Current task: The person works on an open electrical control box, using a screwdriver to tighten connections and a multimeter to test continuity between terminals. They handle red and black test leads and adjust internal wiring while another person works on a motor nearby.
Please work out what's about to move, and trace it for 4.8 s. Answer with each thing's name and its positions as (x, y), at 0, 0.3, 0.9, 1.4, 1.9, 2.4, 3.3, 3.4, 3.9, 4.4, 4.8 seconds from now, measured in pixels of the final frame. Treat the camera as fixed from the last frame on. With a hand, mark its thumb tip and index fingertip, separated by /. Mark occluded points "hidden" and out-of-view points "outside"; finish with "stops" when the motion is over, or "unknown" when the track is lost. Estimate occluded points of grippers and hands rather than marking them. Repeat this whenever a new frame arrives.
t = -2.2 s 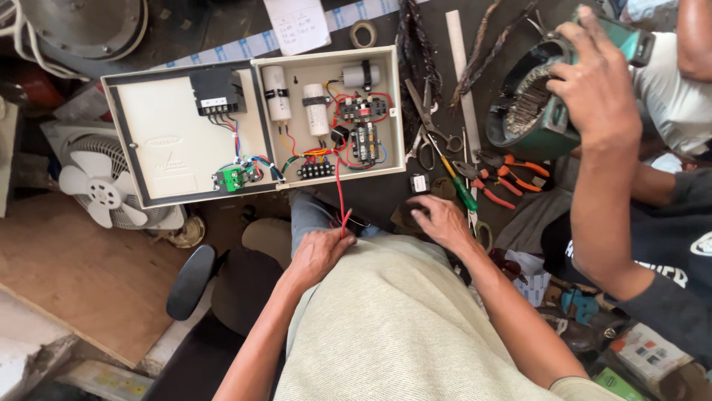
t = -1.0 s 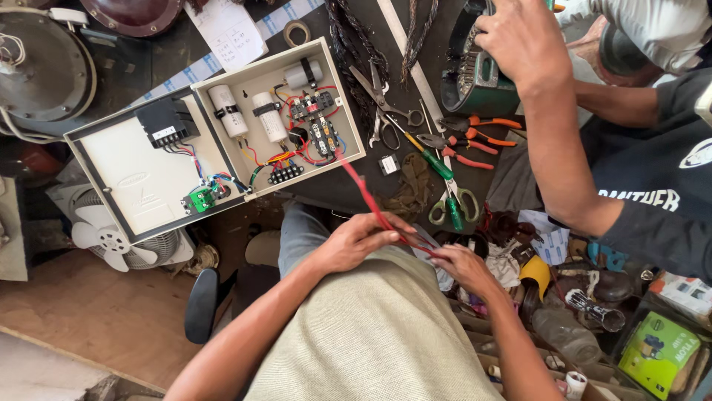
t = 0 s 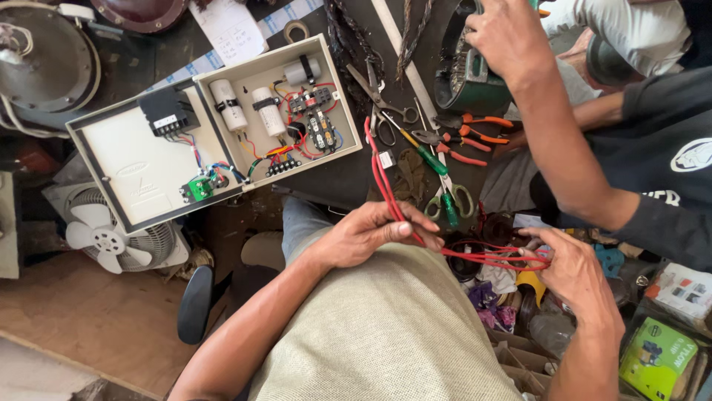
red test lead wire: (451, 253) (450, 255) (431, 247) (392, 217) (386, 216) (379, 224) (381, 208) (382, 203) (374, 193) stops
left hand: (409, 229)/(432, 232) (410, 230)/(434, 231) (402, 216)/(418, 223) (389, 199)/(399, 202) (380, 198)/(391, 203) (345, 194)/(360, 194) (305, 148)/(306, 158) (311, 147)/(311, 157) stops
right hand: (532, 259)/(524, 230) (536, 264)/(519, 234) (467, 275)/(447, 247) (378, 187)/(363, 188) (368, 185)/(359, 189) (407, 170)/(395, 169) (394, 107)/(389, 98) (391, 105)/(387, 95) (382, 108)/(379, 100) (377, 109)/(374, 103) (375, 109)/(371, 103)

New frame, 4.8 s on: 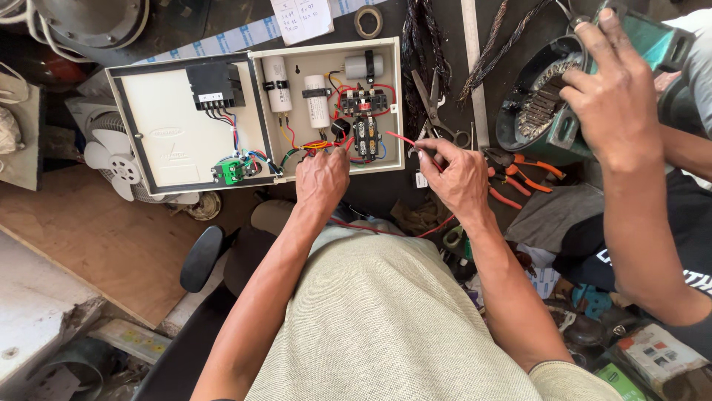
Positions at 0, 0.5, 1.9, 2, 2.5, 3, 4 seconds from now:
red test lead wire: (395, 234) (381, 231) (382, 232) (382, 232) (377, 230) stops
right hand: (421, 153)/(419, 143) (410, 142)/(408, 135) stops

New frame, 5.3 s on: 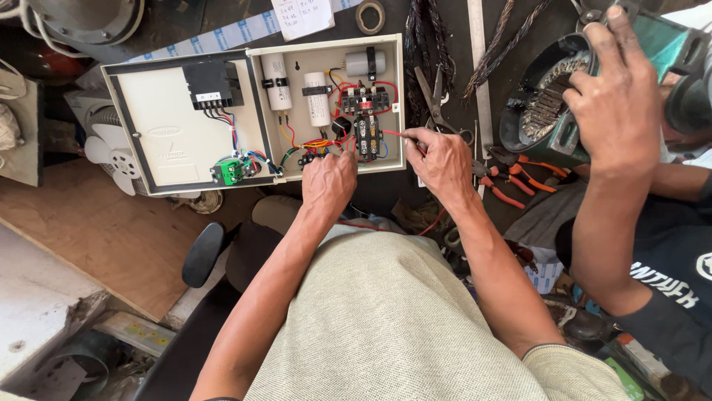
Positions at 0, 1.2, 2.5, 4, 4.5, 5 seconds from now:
red test lead wire: (376, 229) (376, 230) (376, 229) (372, 229) (373, 229) (425, 233)
right hand: (408, 141)/(407, 135) (407, 139)/(405, 135) (406, 141)/(404, 135) (396, 156)/(394, 148) stops

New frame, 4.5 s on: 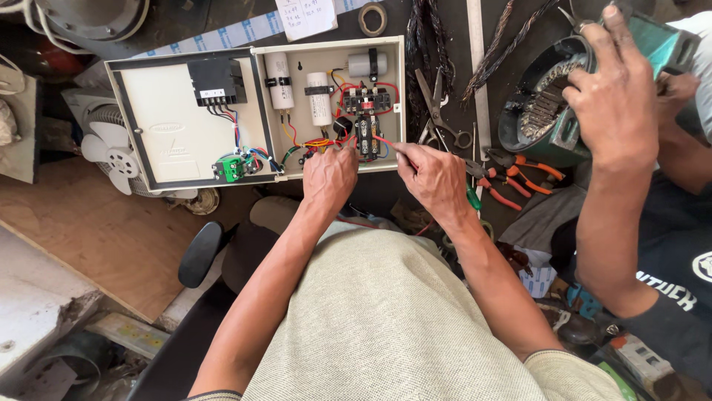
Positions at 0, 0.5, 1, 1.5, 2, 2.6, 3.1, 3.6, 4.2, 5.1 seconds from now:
red test lead wire: (373, 226) (424, 231) stops
right hand: (398, 153)/(397, 146) (399, 153)/(397, 148) (397, 153)/(396, 147) (410, 143)/(408, 137) (407, 145)/(406, 138) (407, 145)/(406, 138) (406, 145)/(405, 138) (407, 145)/(406, 138) stops

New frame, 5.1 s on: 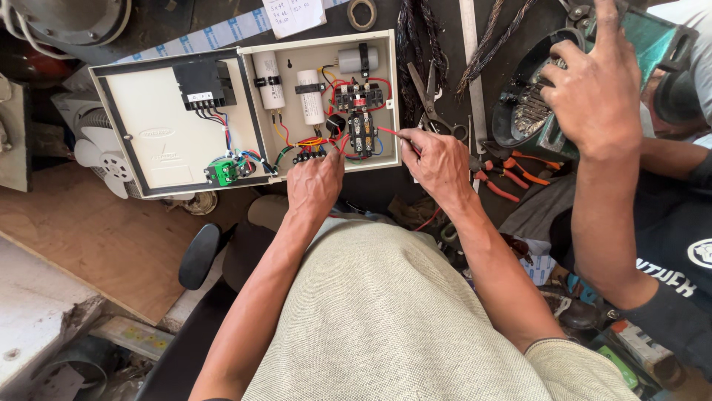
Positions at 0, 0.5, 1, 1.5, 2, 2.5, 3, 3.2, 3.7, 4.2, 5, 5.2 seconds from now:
red test lead wire: (423, 226) (423, 226) (423, 226) (423, 225) (424, 224) (319, 212) (319, 234) (312, 240) stops
left hand: (342, 156)/(334, 165) (342, 154)/(333, 162) (342, 153)/(332, 163) (342, 153)/(333, 163) (338, 155)/(331, 163) (314, 192)/(330, 188) (267, 211)/(284, 208) (264, 218)/(281, 215) (263, 217)/(280, 214) (266, 215)/(284, 212) (269, 213)/(286, 211) unknown
right hand: (403, 141)/(402, 134) (400, 142)/(399, 135) (400, 141)/(399, 135) (400, 140)/(398, 133) (403, 139)/(400, 131) (329, 218)/(335, 207) (340, 136)/(335, 123) (339, 128)/(339, 125) (333, 127)/(339, 120) (333, 131)/(338, 123) (338, 114)/(344, 114) (333, 112)/(341, 116)

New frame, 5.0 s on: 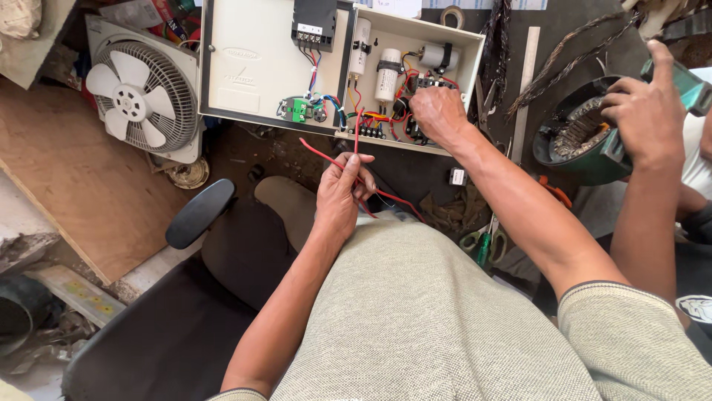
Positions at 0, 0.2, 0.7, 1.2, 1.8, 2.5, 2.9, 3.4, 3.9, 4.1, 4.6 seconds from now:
red test lead wire: (383, 194) (384, 192) (389, 189) (393, 187) (395, 184) (404, 185) (407, 184) (422, 174) (410, 175) (462, 212) (464, 221)
right hand: (418, 108)/(423, 111) (417, 103)/(421, 110) (417, 105)/(420, 112) (421, 108)/(423, 113) (488, 118)/(489, 107) (443, 135)/(450, 125) (444, 133)/(450, 128) (440, 133)/(447, 123) (426, 176)/(431, 169) (475, 165)/(479, 146) (499, 155)/(502, 137)

